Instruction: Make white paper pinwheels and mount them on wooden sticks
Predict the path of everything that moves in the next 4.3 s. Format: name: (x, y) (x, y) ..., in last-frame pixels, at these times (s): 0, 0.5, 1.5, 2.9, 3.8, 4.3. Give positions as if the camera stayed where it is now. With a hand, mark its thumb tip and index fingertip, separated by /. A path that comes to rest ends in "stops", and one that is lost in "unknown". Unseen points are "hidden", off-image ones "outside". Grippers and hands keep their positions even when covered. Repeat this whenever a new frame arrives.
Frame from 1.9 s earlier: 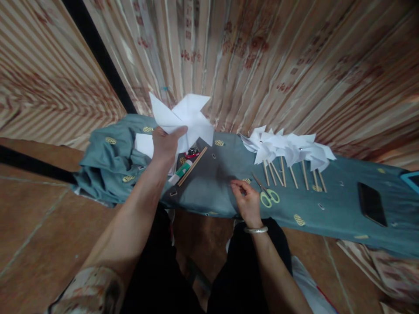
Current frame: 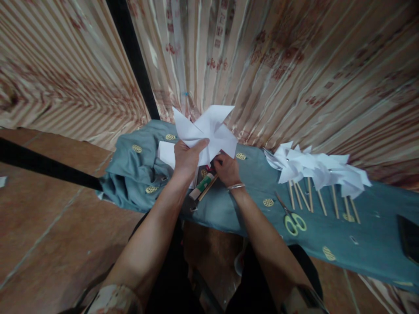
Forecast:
white paper pinwheel: (209, 137) (224, 145) (242, 162) (263, 175) (270, 185) (269, 185)
small metal thumbtack: hidden (241, 175) (259, 188) (283, 195) (271, 191) (270, 189)
left hand: (211, 138)/(206, 135) (225, 147)/(220, 144) (244, 165)/(238, 161) (261, 178)/(258, 176) (269, 189)/(263, 186) (269, 189)/(264, 187)
right hand: (216, 161)/(212, 163) (242, 178)/(240, 178) (261, 190)/(255, 190) (289, 199)/(285, 196) (274, 194)/(272, 193) (274, 194)/(272, 193)

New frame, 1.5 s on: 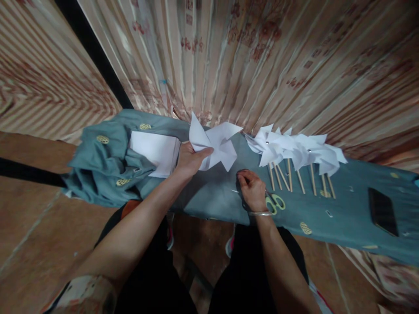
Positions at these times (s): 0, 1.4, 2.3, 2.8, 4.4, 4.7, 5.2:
white paper pinwheel: (214, 147) (234, 158) (241, 167) (241, 167) (242, 168) stops
small metal thumbtack: (238, 174) (253, 175) (242, 173) stops
left hand: (216, 149)/(211, 146) (232, 161)/(230, 159) (240, 171)/(236, 169) (240, 172)/(236, 170) (242, 174)/(238, 173) stops
right hand: (240, 175)/(235, 176) (258, 179)/(255, 177) (245, 176)/(243, 175) (245, 176)/(243, 175) (245, 176)/(244, 175) (246, 176)/(247, 173) (244, 176)/(263, 159)

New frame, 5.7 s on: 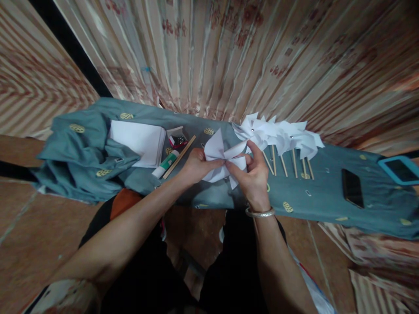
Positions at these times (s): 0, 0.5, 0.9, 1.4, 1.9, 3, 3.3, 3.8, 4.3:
right hand: (227, 162)/(246, 141) (227, 162)/(244, 143) (225, 162)/(241, 145) (224, 162)/(237, 147) (223, 162)/(237, 150) (225, 160)/(236, 152) (226, 161)/(235, 152) (225, 162)/(233, 155) (224, 165)/(231, 158)

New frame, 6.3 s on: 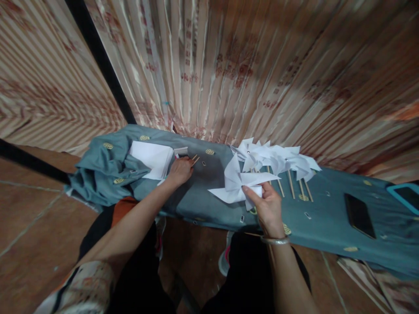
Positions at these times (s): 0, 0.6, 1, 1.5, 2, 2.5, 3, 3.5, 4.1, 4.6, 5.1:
white paper pinwheel: (240, 185) (236, 186) (227, 193) (228, 192) (232, 195) stops
wooden stick: (192, 164) (203, 173) (212, 176) (223, 183) (226, 188) (228, 190) (228, 190) (228, 190) (228, 191) (228, 191) (224, 192)
left hand: (191, 168)/(192, 165) (203, 172)/(209, 171) (216, 177)/(218, 176) (219, 187)/(222, 188) (222, 191)/(226, 192) (221, 196)/(225, 193) (221, 198)/(224, 194) (222, 198)/(224, 195) (222, 198)/(224, 195) (222, 198)/(225, 196) (223, 195)/(224, 194)
right hand: (243, 186)/(248, 179) (238, 188)/(243, 182) (231, 195)/(236, 181) (237, 195)/(243, 177) (243, 197)/(248, 178) (243, 199)/(248, 179) (241, 200)/(249, 179) (243, 201)/(249, 180) (242, 201)/(248, 180) (242, 201)/(247, 180) (241, 199)/(242, 189)

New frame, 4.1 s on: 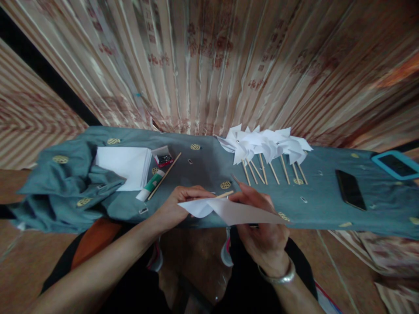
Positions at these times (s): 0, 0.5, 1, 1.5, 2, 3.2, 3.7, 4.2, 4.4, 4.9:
white paper pinwheel: (221, 208) (221, 209) (224, 205) (221, 194) (220, 196) (222, 209) (222, 210) (222, 209) (222, 209) (221, 197)
wooden stick: (218, 197) (218, 198) (213, 199) (214, 193) (216, 187) (215, 196) (214, 196) (211, 198) (208, 199) hidden
left hand: (212, 207)/(215, 201) (212, 207)/(215, 202) (212, 203)/(215, 200) (201, 200)/(196, 214) (202, 196)/(199, 207) (209, 198)/(214, 199) (209, 198)/(214, 200) (210, 202)/(214, 199) (210, 204)/(214, 198) (200, 204)/(199, 216)
right hand: (236, 209)/(239, 185) (235, 209)/(239, 185) (234, 204)/(234, 192) (226, 194)/(231, 182) (229, 198)/(232, 185) (232, 204)/(234, 188) (232, 205)/(234, 188) (234, 205)/(235, 187) (233, 205)/(235, 188) (229, 196)/(228, 185)

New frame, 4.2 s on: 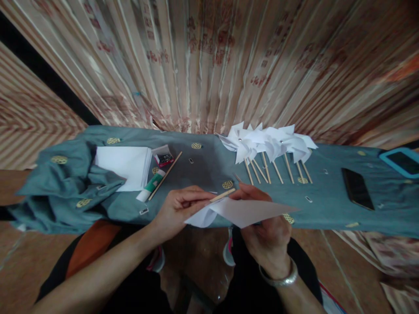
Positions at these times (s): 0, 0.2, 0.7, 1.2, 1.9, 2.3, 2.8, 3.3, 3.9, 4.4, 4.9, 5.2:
white paper pinwheel: (225, 211) (225, 210) (224, 198) (215, 193) (204, 213) stops
wooden stick: (213, 199) (211, 200) hidden hidden (187, 270) (190, 271) (191, 270) (193, 268) (191, 275) stops
left hand: (212, 203)/(217, 200) (212, 206)/(216, 199) (202, 205)/(201, 217) (210, 205)/(201, 216) (207, 232)/(203, 232) (208, 234)/(204, 236) (209, 232)/(203, 236) (208, 233)/(208, 236) (205, 235)/(210, 238) (204, 231)/(209, 238) (203, 229)/(211, 238) (203, 229)/(211, 241)
right hand: (237, 206)/(239, 188) (237, 207)/(238, 188) (232, 196)/(231, 185) (222, 190)/(221, 180) (209, 208)/(208, 201) (208, 211)/(210, 206) (208, 211)/(209, 206) (208, 212)/(210, 205) (210, 213)/(211, 208) (208, 213)/(212, 211) stops

